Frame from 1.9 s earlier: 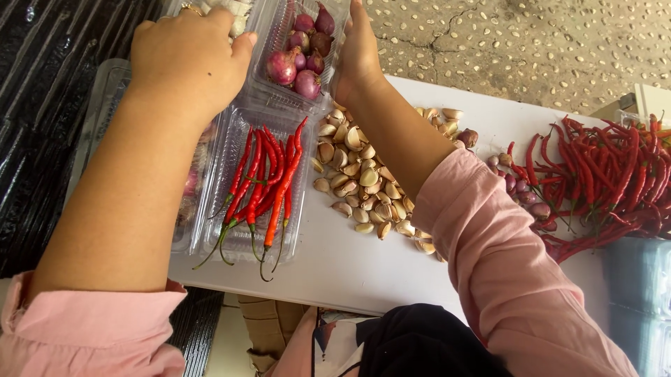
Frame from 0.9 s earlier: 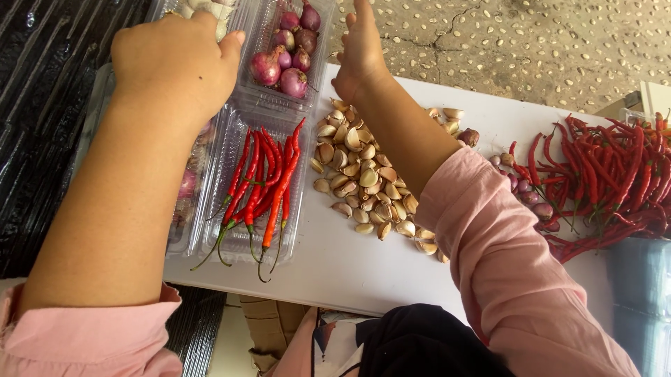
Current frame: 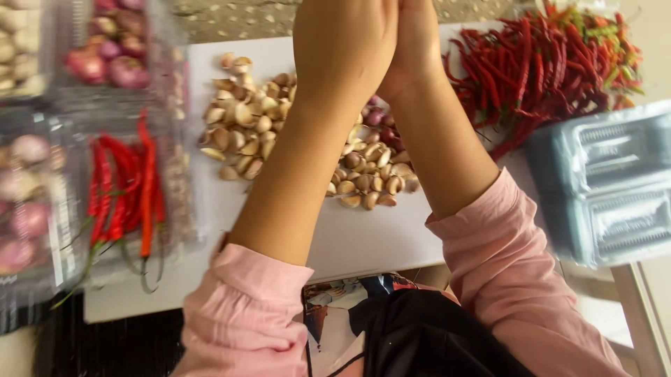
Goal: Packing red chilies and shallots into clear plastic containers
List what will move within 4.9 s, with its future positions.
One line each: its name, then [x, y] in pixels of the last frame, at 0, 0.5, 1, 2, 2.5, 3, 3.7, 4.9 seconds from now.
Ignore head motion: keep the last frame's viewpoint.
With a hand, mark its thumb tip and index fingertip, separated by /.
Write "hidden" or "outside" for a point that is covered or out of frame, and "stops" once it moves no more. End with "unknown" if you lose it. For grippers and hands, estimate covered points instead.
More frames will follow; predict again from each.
clear plastic clamshell container: [621, 186] [621, 186] [621, 186] [621, 186] [626, 176] [624, 176] [627, 165] [335, 88]
right hand: outside [372, 103]/[373, 80] [368, 125]/[365, 92] [561, 151]/[606, 122] [572, 148]/[603, 128] [587, 145]/[595, 130] [650, 138]/[654, 128] [407, 144]/[405, 110]

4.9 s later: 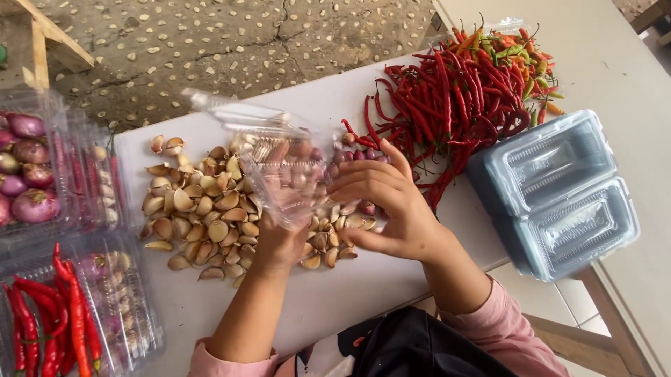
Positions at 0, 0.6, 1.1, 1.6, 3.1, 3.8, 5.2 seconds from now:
clear plastic clamshell container: [275, 157] [323, 129] [288, 121] [300, 143] [274, 127] [307, 150] [302, 141]
long red chili with green stem: hidden hidden hidden [326, 111] [305, 148] [323, 150] [311, 137]
left hand: [308, 213]/[285, 155] [307, 166]/[292, 132] [280, 180]/[267, 140] [245, 171]/[281, 143] [252, 176]/[253, 147] [279, 176]/[289, 157] [260, 173]/[272, 154]
right hand: [338, 234]/[332, 195] [414, 115]/[391, 99] [448, 116]/[456, 83] [385, 111]/[381, 99] [384, 119]/[407, 76] [359, 124]/[364, 112] [417, 113]/[419, 100]

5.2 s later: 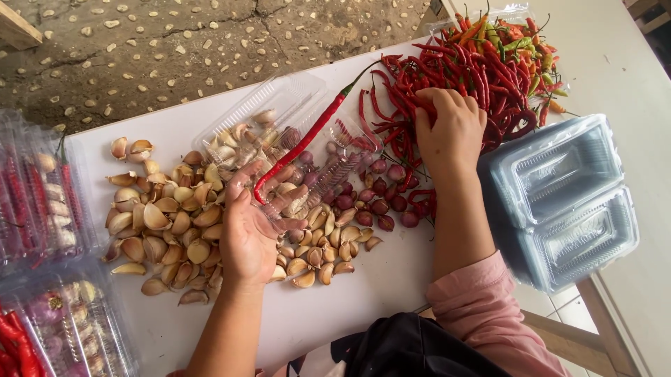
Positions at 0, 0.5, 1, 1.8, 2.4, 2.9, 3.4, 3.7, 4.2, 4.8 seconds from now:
clear plastic clamshell container: [290, 147] [288, 149] [288, 156] [307, 156] [280, 149] [277, 147] [275, 148] [277, 147] [296, 160] [307, 160]
long red chili with green stem: [302, 145] [298, 147] [304, 150] [320, 162] [295, 138] [293, 137] [295, 138] [295, 138] [321, 157] [328, 158]
red chili: hidden [410, 111] [385, 105] [308, 183] [303, 162] [301, 160] [302, 159] [303, 160] [327, 177] [333, 180]
red chili: hidden hidden hidden hidden hidden hidden [412, 107] [411, 108] [341, 149] [315, 180]
left hand: [244, 190]/[256, 164] [243, 192]/[253, 164] [251, 191]/[261, 165] [304, 207]/[289, 174] [267, 190]/[249, 163] [262, 190]/[246, 161] [266, 192]/[248, 161] [266, 194]/[249, 160] [276, 196]/[274, 165] [272, 195]/[280, 166]
right hand: [418, 112]/[421, 98] [418, 131]/[426, 110] [405, 109]/[412, 102] [335, 165]/[334, 164] [423, 120]/[428, 114] [420, 135]/[428, 119] [431, 127]/[430, 120] [442, 121]/[442, 114] [384, 149]/[382, 140] [400, 125]/[379, 133]

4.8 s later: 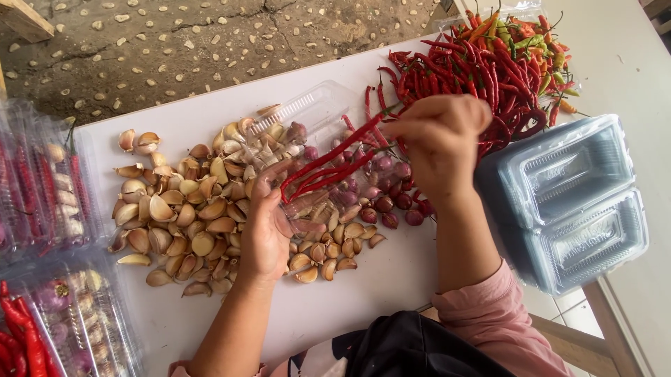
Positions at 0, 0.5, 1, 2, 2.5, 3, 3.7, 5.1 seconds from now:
clear plastic clamshell container: [312, 155] [277, 140] [278, 140] [292, 157] [295, 151] [268, 133] [273, 141] [286, 151]
long red chili with green stem: [333, 154] [300, 128] [298, 130] [318, 145] [313, 137] [303, 133] [287, 130] [305, 140]
red chili: [338, 176] [307, 157] [307, 157] [330, 164] [328, 164] [319, 159] [308, 153] hidden
red chili: [320, 175] [286, 163] [285, 162] [301, 175] [296, 171] [287, 169] [277, 166] hidden
red chili: hidden hidden [434, 95] [318, 183] [310, 183] [302, 182] [294, 176] [303, 184]
red chili: hidden hidden hidden hidden hidden hidden [371, 123] [334, 165]
left hand: [277, 189]/[285, 161] [246, 189]/[250, 157] [245, 189]/[250, 158] [272, 190]/[276, 155] [257, 195]/[262, 161] [248, 194]/[250, 161] [242, 194]/[239, 160] [247, 191]/[253, 159]
right hand: [407, 122]/[385, 129] [436, 125]/[441, 108] [437, 105]/[448, 97] [360, 160]/[353, 152] [441, 100]/[435, 92] [396, 119]/[397, 106] [390, 150]/[398, 152] [373, 149]/[379, 142]

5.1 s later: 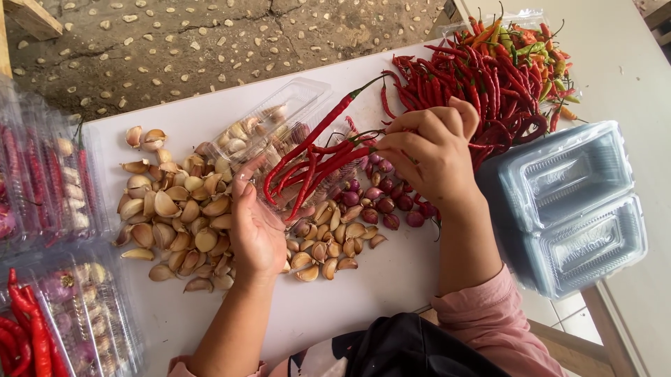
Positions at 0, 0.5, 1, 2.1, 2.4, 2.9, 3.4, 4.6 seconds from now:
clear plastic clamshell container: [291, 150] [280, 144] [268, 130] [276, 139] [284, 145] [305, 157] [311, 156] [291, 149]
long red chili with green stem: [310, 139] [299, 130] [292, 128] [298, 130] [301, 129] [326, 146] [336, 147] [310, 138]
red chili: [307, 182] [298, 180] [294, 176] [297, 179] [300, 179] [319, 195] [323, 198] [308, 186]
red chili: [338, 164] [321, 167] [313, 168] [318, 169] [321, 169] hidden hidden [330, 170]
curved red chili: hidden hidden hidden [393, 130] [435, 74] [323, 169] [308, 165] [291, 171]
left hand: [252, 188]/[259, 157] [249, 188]/[254, 157] [246, 188]/[251, 155] [255, 186]/[259, 152] [258, 186]/[263, 151] [277, 186]/[278, 151] [284, 186]/[283, 150] [257, 191]/[263, 156]
right hand: [377, 149]/[382, 142] [410, 123]/[403, 115] [389, 150]/[392, 147] [401, 129]/[406, 132] [478, 93]/[476, 92] [350, 174]/[353, 162] [343, 164]/[344, 156] [419, 127]/[412, 111]

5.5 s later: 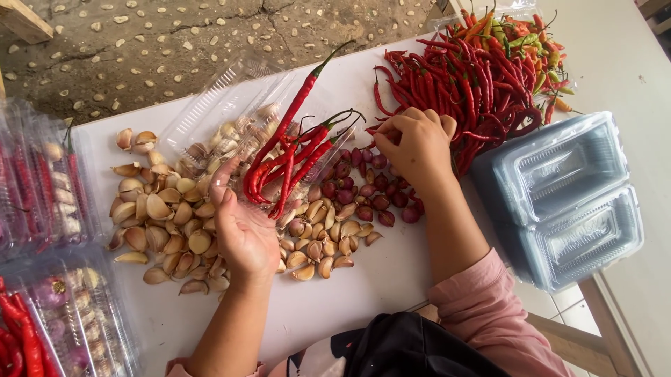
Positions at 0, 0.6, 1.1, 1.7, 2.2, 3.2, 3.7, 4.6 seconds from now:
clear plastic clamshell container: [257, 138] [279, 145] [292, 149] [295, 151] [265, 136] [263, 142] [269, 144] [285, 149]
long red chili with green stem: [283, 126] [305, 138] [319, 143] [321, 144] [290, 123] [286, 125] [289, 126] [312, 141]
red chili: [287, 180] [307, 182] [314, 191] [304, 184] [295, 179] [291, 179] [294, 181] [309, 190]
red chili: [310, 163] [329, 171] hidden hidden [316, 161] [314, 160] [317, 161] hidden
curved red chili: [264, 170] [286, 173] [295, 177] [295, 177] [272, 168] [268, 167] [271, 169] [292, 174]
small red chili: [375, 129] [396, 129] [326, 173] hidden hidden hidden hidden hidden
red chili: hidden hidden hidden hidden hidden hidden [413, 141] [324, 172]
left hand: [235, 192]/[236, 158] [252, 188]/[257, 154] [277, 194]/[272, 161] [276, 193]/[272, 160] [264, 194]/[261, 162] [256, 191]/[254, 159] [256, 191]/[254, 158] [268, 191]/[264, 156]
right hand: [377, 135]/[383, 135] [397, 132]/[402, 134] [343, 188]/[329, 181] [330, 192]/[307, 195] [433, 118]/[425, 112] [425, 144]/[417, 130] [430, 103]/[439, 94] [355, 161]/[369, 153]

